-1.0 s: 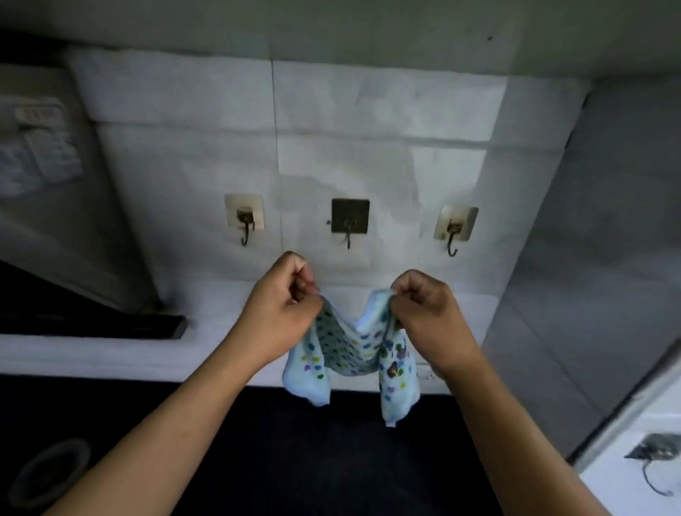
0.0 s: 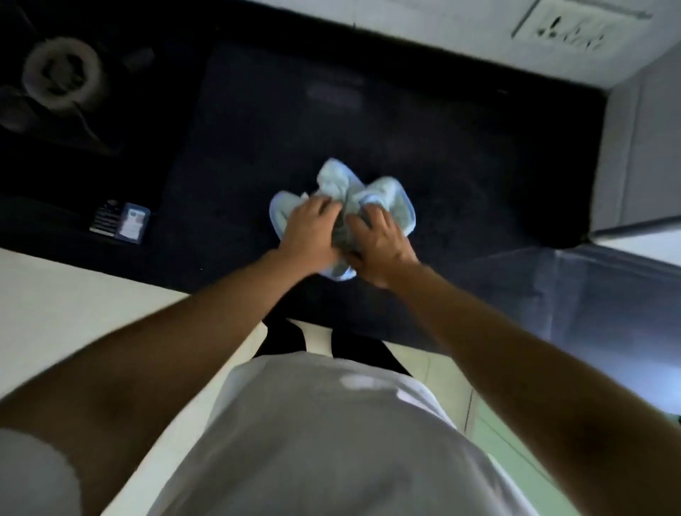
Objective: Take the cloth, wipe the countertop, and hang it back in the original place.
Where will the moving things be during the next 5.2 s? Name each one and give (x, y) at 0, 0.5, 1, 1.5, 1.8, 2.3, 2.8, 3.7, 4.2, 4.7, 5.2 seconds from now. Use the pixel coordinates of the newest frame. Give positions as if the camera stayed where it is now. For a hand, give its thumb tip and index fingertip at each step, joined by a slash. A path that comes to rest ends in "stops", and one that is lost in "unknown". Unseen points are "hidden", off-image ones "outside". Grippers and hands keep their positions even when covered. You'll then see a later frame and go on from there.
light blue polka-dot cloth: (343, 213) (423, 200) (346, 205) (337, 206) (370, 202) (315, 223) (450, 196) (339, 246) (459, 208) (355, 166) (347, 235)
left hand: (348, 249)/(332, 217) (410, 253)/(426, 218) (320, 239)/(324, 203) (260, 258)/(240, 221) (257, 256)/(234, 218) (257, 258)/(235, 220) (245, 257)/(226, 226) (244, 257)/(225, 229) stops
right hand: (346, 257)/(353, 224) (416, 256)/(438, 226) (363, 250)/(356, 222) (299, 236)/(304, 193) (379, 230)/(377, 208) (298, 255)/(293, 229) (410, 210)/(436, 197) (314, 286)/(313, 254) (424, 240)/(445, 219) (367, 204)/(363, 180) (333, 280)/(323, 248)

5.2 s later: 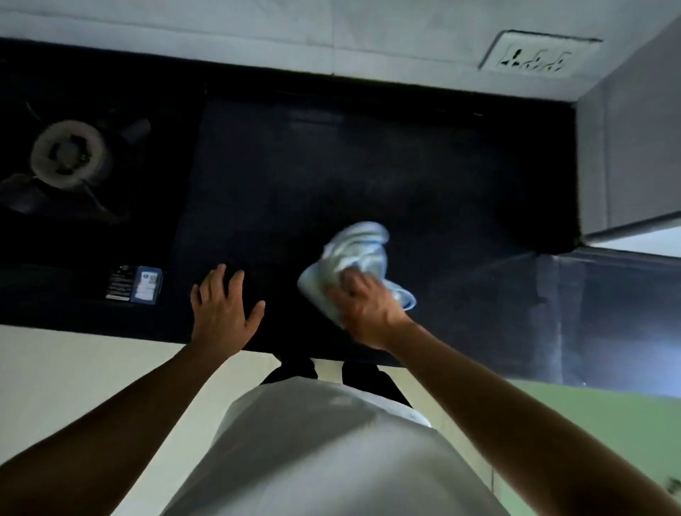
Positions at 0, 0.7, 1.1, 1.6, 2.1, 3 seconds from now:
light blue polka-dot cloth: (353, 270) (414, 276) (442, 279) (457, 244) (532, 14) outside
left hand: (261, 307)/(237, 283) (380, 339)/(390, 305) (415, 278)/(411, 283) (433, 144)/(432, 150) unknown
right hand: (346, 316)/(332, 286) (421, 345)/(417, 320) (446, 289)/(447, 289) (471, 210)/(486, 220) outside unknown

